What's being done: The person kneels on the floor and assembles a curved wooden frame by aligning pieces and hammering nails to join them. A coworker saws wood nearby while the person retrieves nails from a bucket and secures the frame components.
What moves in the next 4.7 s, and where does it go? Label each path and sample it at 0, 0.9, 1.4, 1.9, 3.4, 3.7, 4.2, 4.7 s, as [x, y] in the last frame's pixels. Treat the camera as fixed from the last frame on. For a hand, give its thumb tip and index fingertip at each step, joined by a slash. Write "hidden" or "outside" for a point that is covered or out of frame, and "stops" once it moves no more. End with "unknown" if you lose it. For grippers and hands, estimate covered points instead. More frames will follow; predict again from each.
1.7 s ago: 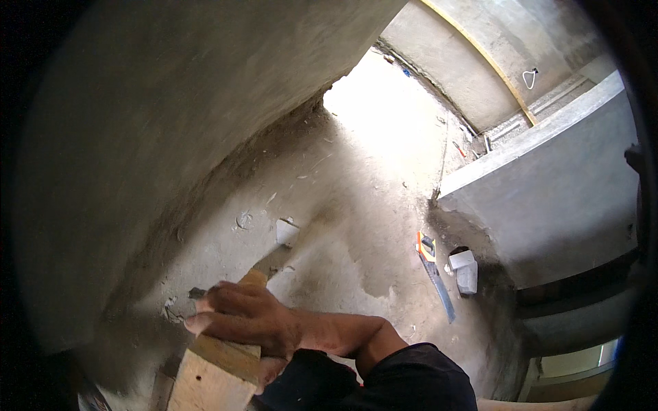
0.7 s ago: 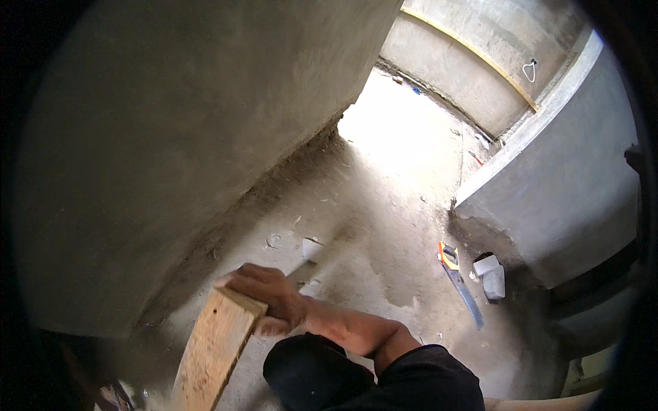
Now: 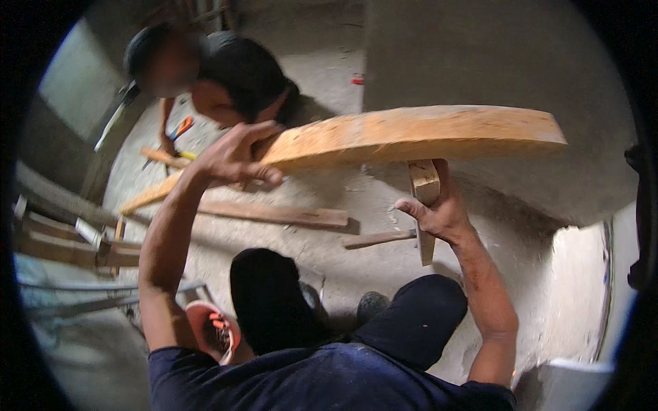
long wooden beam: [308, 146] [336, 159] [339, 160] [381, 158] [382, 149] [383, 150] [390, 154] [403, 177]
short wooden post: [425, 211] [389, 212] [388, 219] [391, 223] [385, 203] stops
claw hammer: [382, 238] [382, 238] [382, 238] [382, 238] [374, 247] [420, 243] [427, 254] [427, 254]
left hand: [282, 184]/[282, 140] [329, 200]/[310, 158] [325, 203]/[308, 156] [376, 195]/[356, 156] [372, 183]/[353, 150] [371, 190]/[356, 149] [374, 190]/[364, 152] [370, 191]/[364, 165]
right hand: [393, 207]/[421, 151] [363, 193]/[388, 154] [349, 199]/[368, 151] [358, 203]/[374, 156] [392, 244]/[384, 233] [407, 253]/[409, 247] [431, 228]/[439, 191] [446, 207]/[430, 139]

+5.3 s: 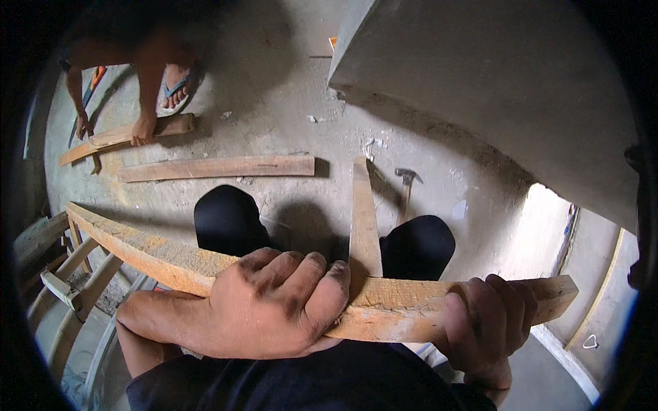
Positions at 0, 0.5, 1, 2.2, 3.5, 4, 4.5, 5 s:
long wooden beam: [206, 272] [193, 244] [371, 250] [408, 217] [454, 276] [450, 277] [313, 182] [242, 211]
left hand: [347, 329]/[335, 262] [348, 305]/[351, 252] [341, 301]/[348, 220] [387, 204]/[377, 221] [325, 243]/[305, 296] [316, 237]/[289, 280] [304, 243]/[257, 228] [372, 236]/[362, 198]
right hand: [427, 314]/[448, 296] [438, 289]/[489, 249] [488, 231]/[495, 225] [533, 220]/[547, 139] [515, 292]/[550, 249] [523, 285]/[550, 241] [466, 226]/[454, 179] [417, 210]/[401, 172]

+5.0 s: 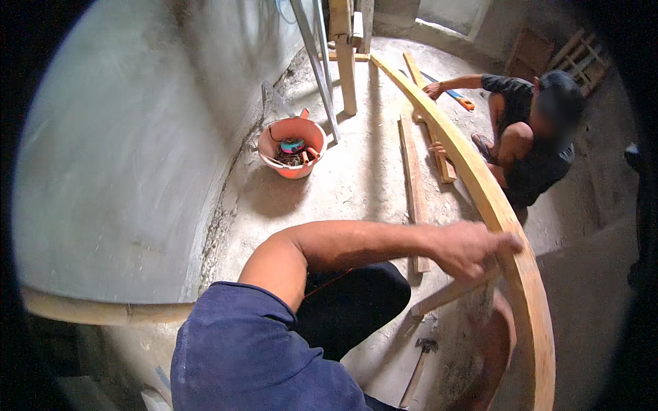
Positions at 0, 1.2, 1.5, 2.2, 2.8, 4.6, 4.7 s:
long wooden beam: [488, 197] [446, 130] [451, 134] [455, 138] [456, 144] stops
pink and teal tape measure: [292, 146] [297, 147] [292, 149] [295, 147] [293, 144] [283, 122] [282, 122]
left hand: [478, 269]/[513, 246] [294, 164]/[294, 165] [278, 165]/[282, 166] [288, 167]/[286, 168] [293, 167]/[294, 167] [288, 142]/[293, 131] [285, 136]/[290, 128]
right hand: [462, 318]/[484, 296] [515, 283]/[536, 272] [516, 285]/[536, 270] [515, 289]/[535, 271] [513, 287]/[531, 269] stops

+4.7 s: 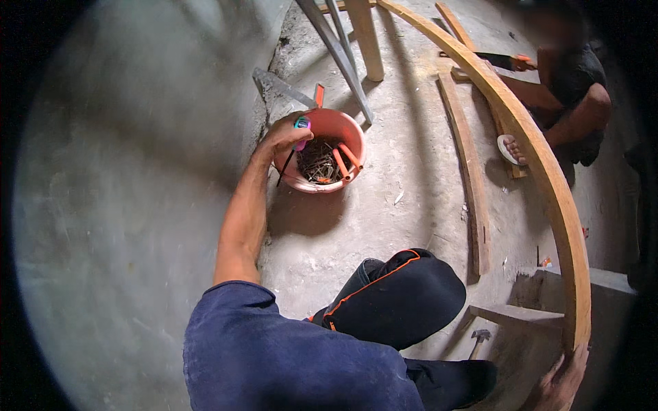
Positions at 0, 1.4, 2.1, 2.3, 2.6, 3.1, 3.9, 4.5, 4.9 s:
long wooden beam: [543, 164] [538, 154] [547, 170] [551, 176] [550, 172] [546, 166] [546, 159] [549, 165] [552, 170]
pink and teal tape measure: [302, 132] [317, 170] [317, 170] [317, 170] [317, 170] [317, 170] [317, 170] [323, 166] [325, 194]
left hand: [308, 136]/[309, 120] [323, 151]/[321, 150] [325, 152]/[322, 150] [320, 153]/[317, 150] [304, 134]/[305, 135] [309, 135]/[313, 133] [326, 143]/[325, 137] [326, 174]/[312, 160] [311, 190]/[320, 177]

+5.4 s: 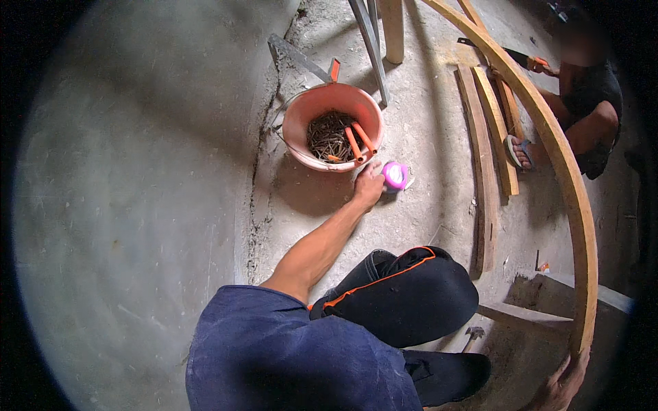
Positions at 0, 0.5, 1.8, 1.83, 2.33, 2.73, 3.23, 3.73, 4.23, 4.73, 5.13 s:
long wooden beam: [562, 159] [565, 168] [579, 235] [579, 239] [586, 235] [596, 262] [601, 263] [596, 256] [586, 245] [587, 246] [585, 251]
claw hammer: [472, 339] [472, 339] [472, 339] [472, 339] [472, 339] [472, 339] [460, 344] [458, 340] [500, 398] hidden hidden
orange plastic bucket: [333, 126] [333, 129] [451, 254] stops
pink and teal tape measure: [395, 176] [396, 155] stops
metal nail: hidden hidden hidden hidden [618, 323] [610, 325] [607, 328] [607, 328] [608, 330] [605, 335] [601, 334]
left hand: [385, 177]/[380, 164] [326, 154]/[329, 154] [366, 164]/[371, 159] [374, 162]/[381, 153] [603, 317]/[601, 315] [592, 329]/[590, 325] [592, 326]/[591, 322] [595, 325]/[592, 319] [593, 329]/[591, 325] stops
right hand: [571, 353]/[586, 348] [572, 351]/[587, 346] [561, 359]/[580, 348] [562, 359]/[580, 348] [559, 358]/[576, 351] [527, 377]/[540, 373] [448, 352]/[461, 350] [451, 351]/[460, 350] outside/[499, 408] unknown

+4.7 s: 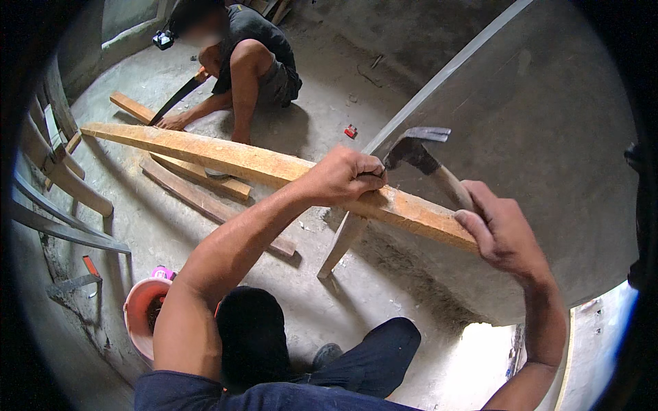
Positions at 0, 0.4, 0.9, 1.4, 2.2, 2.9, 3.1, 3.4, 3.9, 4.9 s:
long wooden beam: [283, 170] [288, 172] [285, 171] [295, 185] [269, 163] [266, 161] [249, 156] [291, 185] stops
claw hammer: [442, 177] [441, 184] [461, 176] [442, 216] [441, 219] [441, 223] [440, 222] [441, 222] [509, 142] [543, 109]
left hand: [379, 182]/[378, 181] [377, 185]/[375, 182] [375, 191]/[374, 186] [340, 221]/[347, 195] [347, 222]/[344, 190] [350, 224]/[346, 191] [341, 227]/[348, 197] [331, 227]/[350, 201] [326, 212]/[343, 197] [328, 211]/[345, 199]
right hand: [472, 212]/[474, 190] [476, 194]/[478, 173] [471, 216]/[471, 202] [455, 242]/[461, 230] [450, 247]/[458, 234] [448, 251]/[458, 234] [449, 254]/[458, 237] [451, 255]/[459, 237] [497, 202]/[507, 170] [540, 175]/[542, 161]

